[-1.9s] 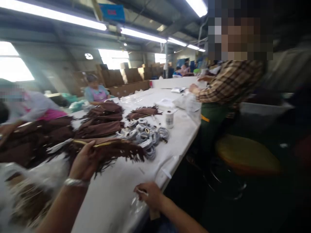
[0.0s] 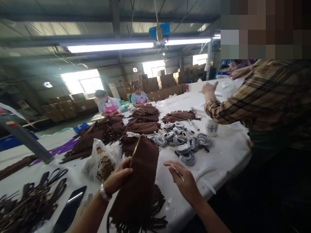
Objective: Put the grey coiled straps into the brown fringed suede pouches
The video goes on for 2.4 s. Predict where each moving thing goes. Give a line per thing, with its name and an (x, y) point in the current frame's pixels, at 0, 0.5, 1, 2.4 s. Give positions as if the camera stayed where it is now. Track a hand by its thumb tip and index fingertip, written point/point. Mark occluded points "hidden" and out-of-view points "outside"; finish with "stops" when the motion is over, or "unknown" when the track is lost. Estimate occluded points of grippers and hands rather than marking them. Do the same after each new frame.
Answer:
brown fringed suede pouch: (139, 181) (138, 201) (145, 226) (140, 231)
left hand: (134, 170)/(137, 162) (126, 194)/(129, 189) (135, 190)/(139, 182) (140, 182)/(141, 177)
right hand: (170, 167)/(164, 165) (161, 173)/(158, 176) (160, 191)/(156, 194) (161, 185)/(155, 179)

